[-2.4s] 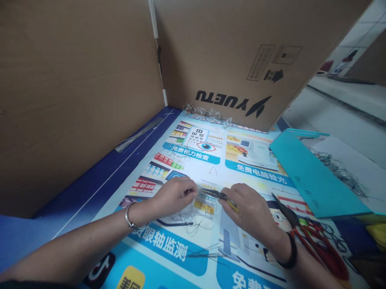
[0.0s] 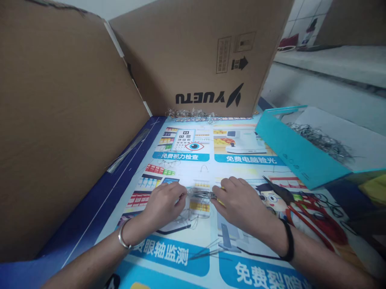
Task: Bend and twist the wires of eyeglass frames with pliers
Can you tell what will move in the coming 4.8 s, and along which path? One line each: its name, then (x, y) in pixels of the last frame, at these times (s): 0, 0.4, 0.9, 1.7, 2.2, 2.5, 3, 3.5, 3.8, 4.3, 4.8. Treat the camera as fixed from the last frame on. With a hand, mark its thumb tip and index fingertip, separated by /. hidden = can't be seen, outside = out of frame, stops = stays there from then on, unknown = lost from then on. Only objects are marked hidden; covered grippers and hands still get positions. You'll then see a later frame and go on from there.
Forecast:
left hand: (182, 195)/(185, 197) (184, 196)/(187, 198) (186, 196)/(189, 199) (186, 196)/(189, 200) (186, 195)/(189, 199) (186, 195)/(188, 199) (189, 198)/(190, 201) (190, 197)/(191, 200) stops
right hand: (214, 198)/(217, 196) (212, 200)/(214, 196) (216, 198)/(211, 192) (216, 196)/(212, 191) (214, 198)/(213, 194) (216, 199)/(216, 197) (216, 202)/(215, 198) (218, 200)/(220, 200) (221, 199)/(219, 201) (220, 203)/(217, 202) (219, 203)/(216, 203)

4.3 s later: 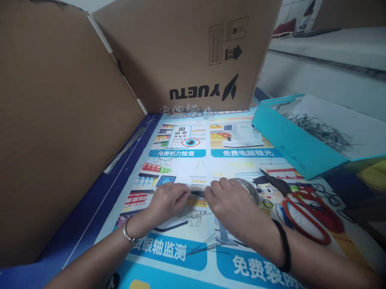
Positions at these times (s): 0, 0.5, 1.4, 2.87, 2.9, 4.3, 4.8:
right hand: (216, 198)/(214, 197) (215, 199)/(212, 198) (214, 197)/(212, 195) (209, 197)/(213, 195) (209, 197)/(213, 195) (215, 200)/(215, 201) (208, 199)/(212, 198)

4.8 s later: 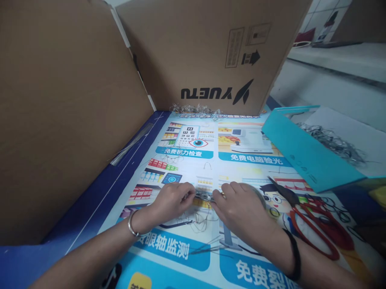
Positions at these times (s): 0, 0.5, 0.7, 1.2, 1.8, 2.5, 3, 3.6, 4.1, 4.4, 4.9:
left hand: (191, 194)/(193, 196) (190, 194)/(192, 196) (189, 196)/(194, 199) (191, 197)/(194, 200) (196, 195)/(200, 195) (196, 192)/(194, 197) (196, 192)/(194, 196) (195, 192)/(195, 198) (197, 191)/(199, 195) stops
right hand: (215, 201)/(219, 200) (215, 201)/(221, 201) (216, 200)/(221, 201) (218, 203)/(222, 202) (218, 203)/(222, 202) (219, 203)/(222, 201) (217, 203)/(223, 203) (221, 206)/(225, 207) (220, 202)/(226, 203) (220, 200)/(224, 201) (220, 200)/(223, 200)

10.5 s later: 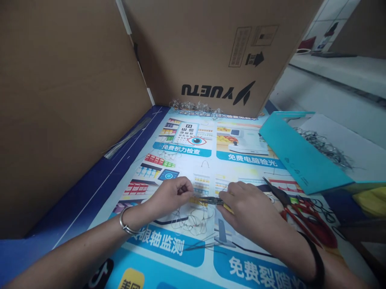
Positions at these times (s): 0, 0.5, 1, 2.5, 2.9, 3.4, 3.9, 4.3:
yellow-handled needle-nose pliers: (218, 201) (221, 203) (221, 211) (213, 209) (212, 210) (214, 207) (216, 203) (219, 204)
small thin wire eyeglass frame: (195, 195) (195, 195) (196, 200) (195, 206) (195, 206) (197, 204) (197, 200) (199, 201)
left hand: (190, 193)/(191, 195) (190, 194)/(190, 195) (192, 198)/(192, 199) (188, 200)/(187, 207) (189, 203)/(189, 209) (193, 199)/(191, 206) (193, 197)/(191, 200) (194, 197)/(192, 202)
right hand: (221, 204)/(224, 203) (224, 206)/(226, 205) (226, 212)/(232, 214) (219, 210)/(223, 212) (218, 210)/(222, 214) (219, 210)/(223, 211) (219, 206)/(221, 204) (221, 206)/(221, 203)

